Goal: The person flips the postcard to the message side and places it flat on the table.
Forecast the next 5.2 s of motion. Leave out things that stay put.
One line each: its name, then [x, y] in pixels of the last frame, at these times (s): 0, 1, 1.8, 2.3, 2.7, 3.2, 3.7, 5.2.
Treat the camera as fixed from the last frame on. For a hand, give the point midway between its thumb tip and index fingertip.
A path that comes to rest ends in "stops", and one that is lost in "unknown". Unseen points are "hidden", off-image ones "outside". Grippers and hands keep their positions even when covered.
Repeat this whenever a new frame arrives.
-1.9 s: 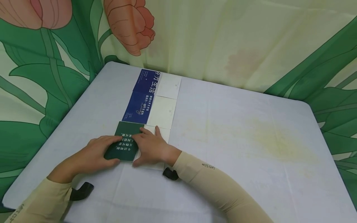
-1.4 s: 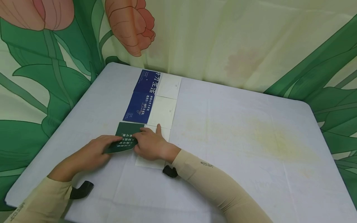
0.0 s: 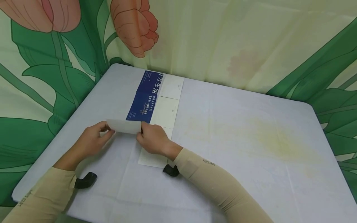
green postcard with white back: [125, 127] [127, 125] [129, 133] [129, 136] [129, 137] [129, 139] [129, 139] [128, 141]
left hand: [114, 130] [113, 124] [117, 131] [119, 133] [119, 135] [120, 136] stops
right hand: [140, 132] [140, 126] [142, 132] [142, 135] [142, 137] [142, 138] [142, 136] [144, 144]

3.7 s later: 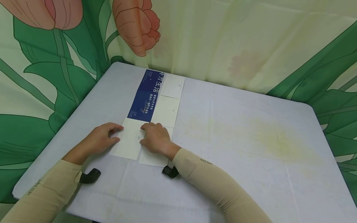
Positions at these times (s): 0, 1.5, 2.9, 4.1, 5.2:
left hand: [122, 134] [121, 137] [137, 107] [136, 107] [134, 105]
right hand: [142, 135] [145, 142] [150, 110] [149, 110] [153, 104]

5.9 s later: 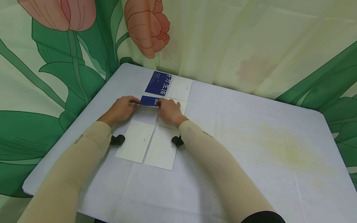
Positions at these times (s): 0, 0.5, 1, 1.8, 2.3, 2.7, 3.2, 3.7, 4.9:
left hand: [139, 103] [135, 97] [134, 91] [139, 94] [140, 98] [141, 100] [142, 104] stops
right hand: [159, 104] [159, 99] [160, 96] [161, 97] [161, 102] [159, 106] [159, 110] stops

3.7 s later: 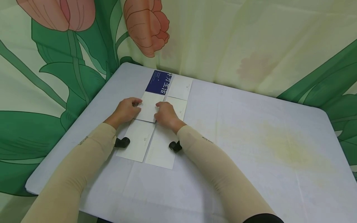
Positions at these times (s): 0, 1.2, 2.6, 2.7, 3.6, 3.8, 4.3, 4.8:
left hand: [142, 105] [142, 106] [142, 106] [142, 106] [143, 106] [143, 106] [146, 86] [153, 83]
right hand: [158, 110] [158, 111] [158, 112] [158, 112] [157, 108] [158, 101] [172, 89] [168, 88]

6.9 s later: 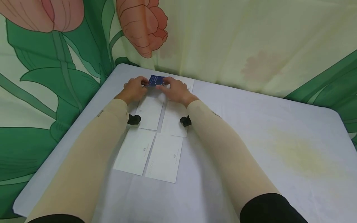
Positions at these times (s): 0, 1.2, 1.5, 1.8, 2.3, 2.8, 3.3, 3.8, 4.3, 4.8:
blue postcard with large lettering and white back: [156, 81] [155, 81] [156, 78] [157, 77] [158, 75] [159, 74] [159, 79] [159, 83] stops
left hand: [148, 84] [145, 79] [144, 76] [144, 74] [147, 74] [150, 74] [151, 80] [152, 84] stops
right hand: [162, 84] [169, 80] [170, 77] [172, 74] [171, 76] [171, 79] [167, 86] [166, 88] [167, 90] [167, 91]

